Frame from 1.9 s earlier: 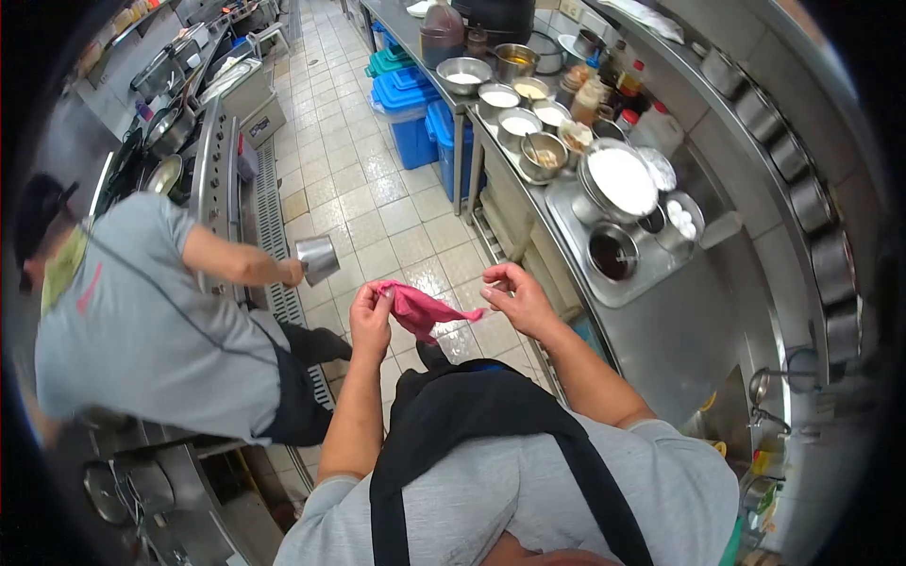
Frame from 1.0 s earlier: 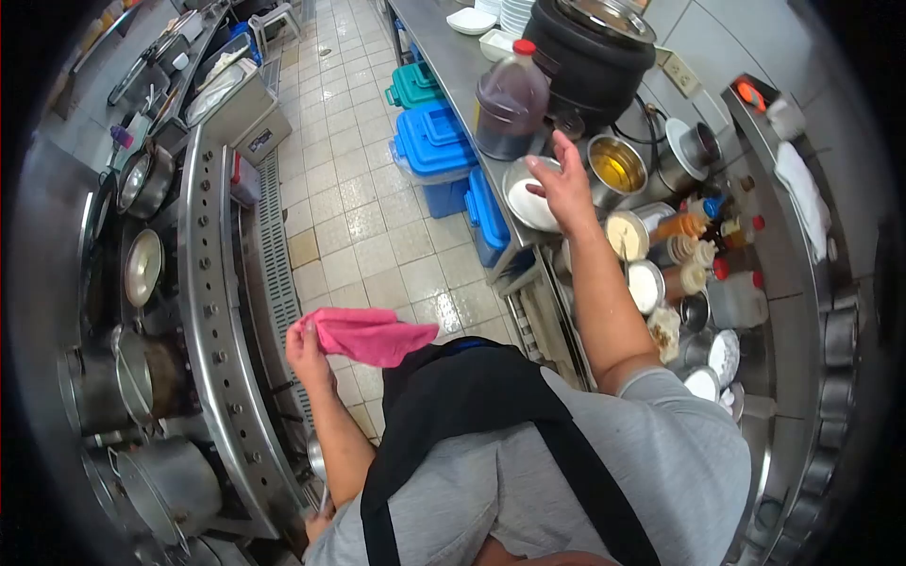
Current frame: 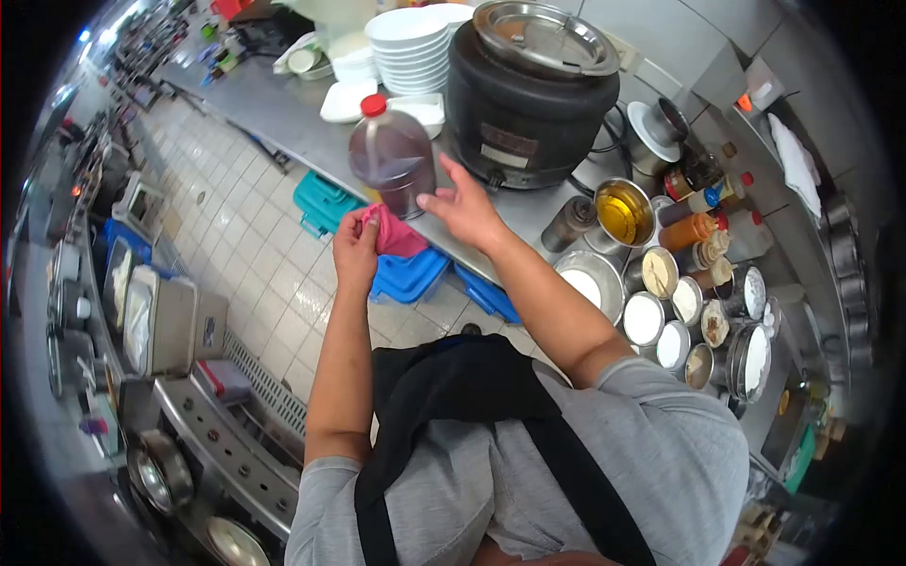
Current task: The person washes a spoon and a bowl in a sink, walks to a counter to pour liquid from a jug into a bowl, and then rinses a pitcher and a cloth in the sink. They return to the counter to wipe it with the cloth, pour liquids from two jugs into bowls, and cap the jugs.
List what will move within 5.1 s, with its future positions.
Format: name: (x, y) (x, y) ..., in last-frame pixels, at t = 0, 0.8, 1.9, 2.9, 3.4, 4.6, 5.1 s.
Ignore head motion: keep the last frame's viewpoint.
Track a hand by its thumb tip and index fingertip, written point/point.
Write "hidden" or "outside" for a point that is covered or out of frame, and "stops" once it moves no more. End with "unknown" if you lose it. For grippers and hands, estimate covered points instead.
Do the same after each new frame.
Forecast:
pink cloth: (395, 235) (360, 257) (395, 247) (377, 240) (374, 259) (435, 282) (404, 286)
large plastic jug of dark sauce: (392, 161) (392, 161) (386, 152) (378, 135) stops
red jug cap: (374, 105) (374, 105) (361, 99) (357, 80) stops
small dark sauce bottle: (568, 226) (481, 204) (432, 138) stops
brown bottle lid: (579, 211) (490, 184) (431, 127) stops
wide steel bowl with white contents: (586, 287) (586, 287) (581, 290) (448, 203) (434, 198) stops
steel pot of yellow oil: (620, 215) (620, 215) (620, 215) (620, 215) (619, 214) (512, 217) (508, 220)
left hand: (373, 217)/(375, 213) (342, 228)/(348, 226) (394, 189)/(351, 173) (381, 184)/(355, 170) (359, 225)/(354, 225) (428, 245)/(424, 244) (417, 265)/(418, 262)
right hand: (426, 199)/(450, 157) (479, 195)/(503, 174) (601, 317)/(621, 306) (479, 225)/(498, 211) (602, 244)/(620, 241) (512, 261)/(523, 250) (457, 286)/(470, 268)

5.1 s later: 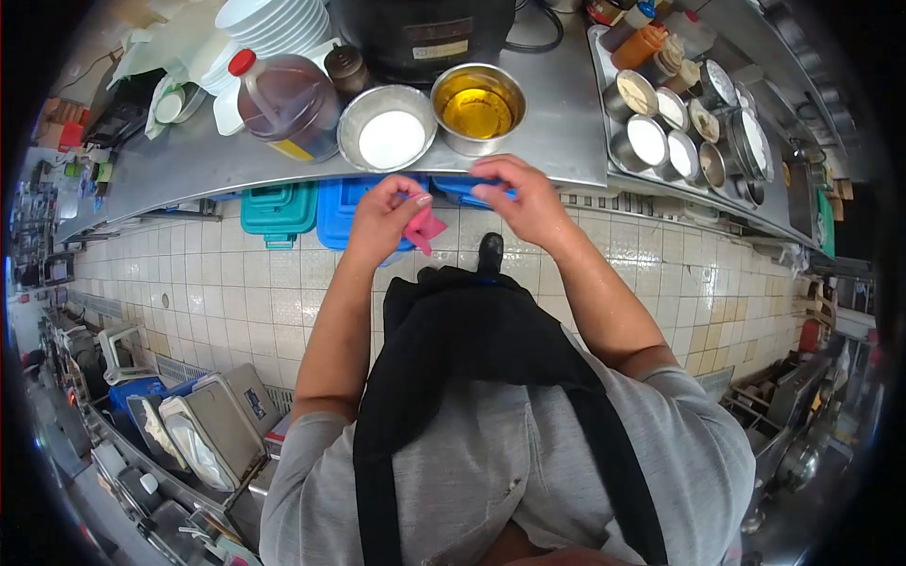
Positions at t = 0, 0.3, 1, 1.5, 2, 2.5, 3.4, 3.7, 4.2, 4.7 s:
pink cloth: (423, 226) (434, 255) (603, 249) (624, 267) (550, 222) (577, 262) (749, 231) (726, 180) (681, 44) (600, 107)
left hand: (424, 198)/(422, 194) (423, 207)/(428, 196) (499, 197)/(496, 188) (459, 201)/(457, 194) (535, 212)/(535, 208) (550, 233)/(545, 203) (667, 167)/(665, 153) (649, 140)/(642, 119) outside (550, 161)/(555, 155)
right hand: (480, 192)/(481, 168) (449, 219)/(449, 209) (645, 237)/(655, 233) (697, 234)/(695, 228) (551, 208)/(542, 201) (562, 228)/(552, 219) (753, 181)/(745, 166) (735, 124)/(726, 115) (719, 33)/(712, 23) (621, 172)/(613, 165)

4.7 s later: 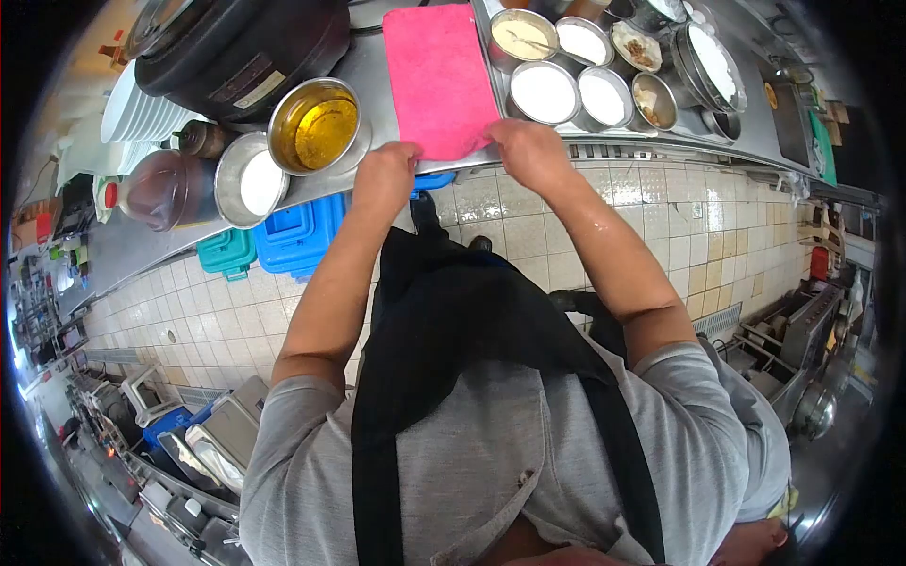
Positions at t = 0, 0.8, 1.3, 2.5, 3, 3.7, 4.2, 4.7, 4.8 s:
pink cloth: (439, 81) (458, 102) (463, 134) stops
wide steel bowl with white contents: (252, 180) (252, 180) (252, 180) (252, 180) (252, 180) (278, 165) (439, 113) stops
steel pot of yellow oil: (317, 126) (317, 126) (317, 126) (378, 55) (426, 16) stops
left hand: (411, 158)/(418, 148) (462, 53)/(435, 24) (468, 39)/(430, 12) (339, 89)/(333, 91) (389, 52)/(385, 50) (282, 206)/(271, 193) (415, 147)/(410, 135) (338, 152)/(340, 153) (336, 153)/(338, 154)
right hand: (506, 144)/(495, 138) (436, 198)/(429, 140) (440, 197)/(432, 139) (424, 22)/(425, 20) outside (586, 203)/(584, 192) (609, 280)/(608, 275) (731, 391)/(783, 356) unknown

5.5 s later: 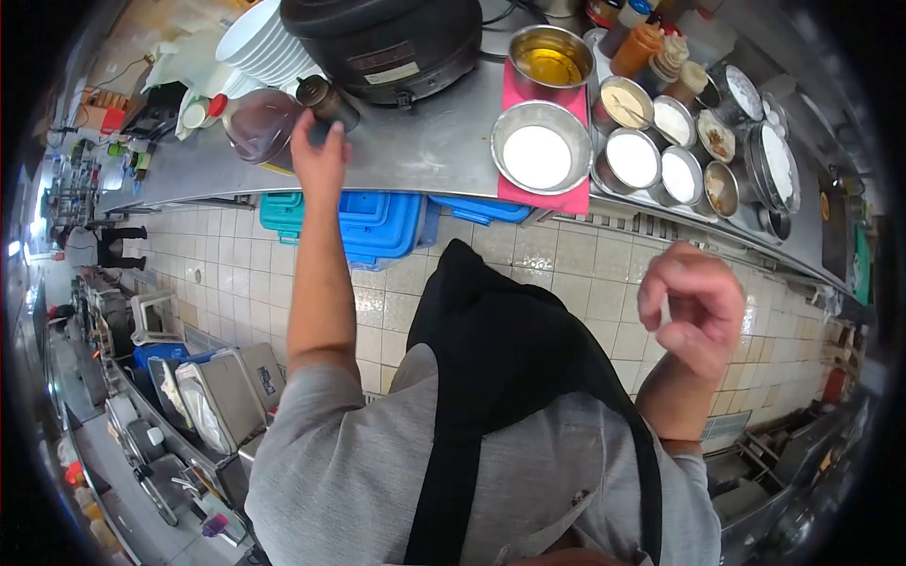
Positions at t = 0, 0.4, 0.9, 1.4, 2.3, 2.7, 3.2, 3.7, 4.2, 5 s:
large plastic jug of dark sauce: (263, 127) (263, 127) (263, 127) (263, 127) (263, 127) (263, 127) (263, 127) (263, 127) (274, 139) (317, 149)
red jug cap: (217, 106) (217, 106) (217, 106) (217, 106) (217, 106) (217, 106) (217, 106) (217, 106) (249, 101) (282, 99)
small dark sauce bottle: (328, 105) (359, 115) (394, 156) (398, 185) (331, 193) (331, 185) (345, 169) (252, 202) (256, 160) (271, 138)
brown bottle lid: (313, 92) (345, 98) (388, 143) (397, 171) (317, 191) (314, 176) (375, 140) (403, 134) (425, 130) (425, 130)
left hand: (338, 125)/(315, 116) (354, 104)/(327, 82) (413, 165)/(400, 133) (419, 219)/(420, 174) (326, 204)/(319, 170) (336, 190)/(325, 158) (347, 184)/(330, 152) (265, 202)/(246, 188) (266, 160)/(252, 151) (294, 114)/(298, 79)
right hand: (660, 348)/(672, 293) (426, 189)/(426, 151) (363, 157)/(396, 130) (380, 202)/(397, 159) (288, 207)/(306, 172) (298, 198)/(305, 163) (373, 156)/(348, 133) (348, 143)/(343, 121) (254, 122)/(268, 118) (304, 119)/(319, 115)

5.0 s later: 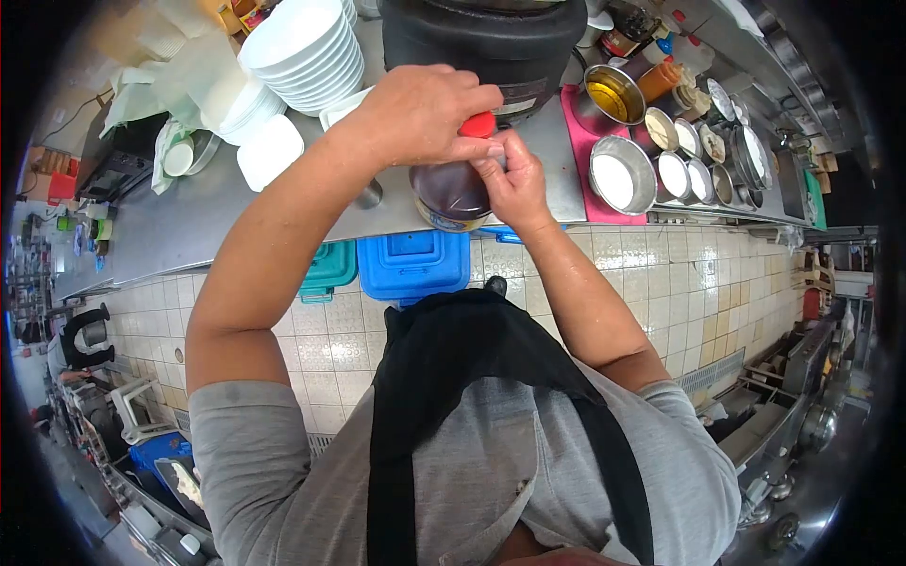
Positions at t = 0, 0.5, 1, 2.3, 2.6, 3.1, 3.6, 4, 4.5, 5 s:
large plastic jug of dark sauce: (453, 187) (452, 187) (453, 190) (461, 188) (466, 166) stops
left hand: (490, 147)/(488, 103) (459, 136)/(491, 97) (480, 134)/(455, 100) (494, 133)/(485, 106) (474, 154)/(462, 122) (532, 273)/(536, 250) (574, 176)/(579, 157) (574, 176)/(577, 156) (560, 188)/(560, 166) (553, 175)/(573, 186)
right hand: (474, 152)/(483, 149) (471, 153)/(483, 151) (471, 148)/(482, 144) (475, 152)/(485, 143) (566, 127)/(568, 120) (608, 125)/(615, 130) (619, 128)/(613, 139) (631, 121)/(620, 140) (642, 114)/(629, 133) (592, 194)/(571, 189)

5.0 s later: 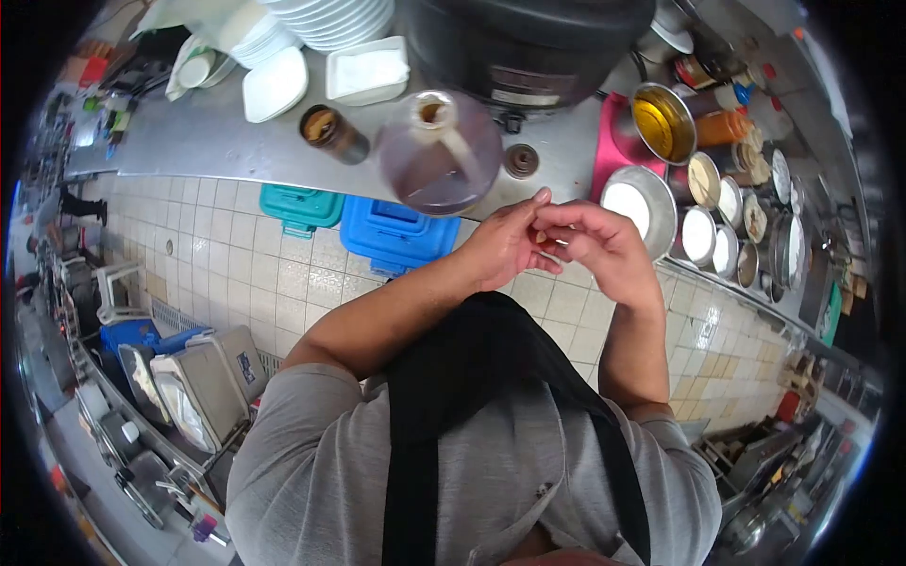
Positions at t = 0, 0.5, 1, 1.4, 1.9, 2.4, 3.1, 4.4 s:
large plastic jug of dark sauce: (439, 153) (425, 154) (393, 181) (394, 194) (397, 193) (398, 188) (399, 191) (408, 140)
left hand: (541, 194)/(564, 213) (313, 238)/(316, 247) (282, 307)/(283, 316) (287, 274)/(291, 283) (290, 294)/(293, 304) (290, 285)/(293, 293) (288, 282)/(293, 291) (301, 230)/(298, 210)
right hand: (572, 237)/(552, 220) (459, 150)/(476, 118) (342, 123)/(354, 108) (329, 128)/(350, 121) (324, 121)/(349, 122) (323, 121)/(349, 119) (323, 124)/(350, 120) (422, 112)/(432, 87)

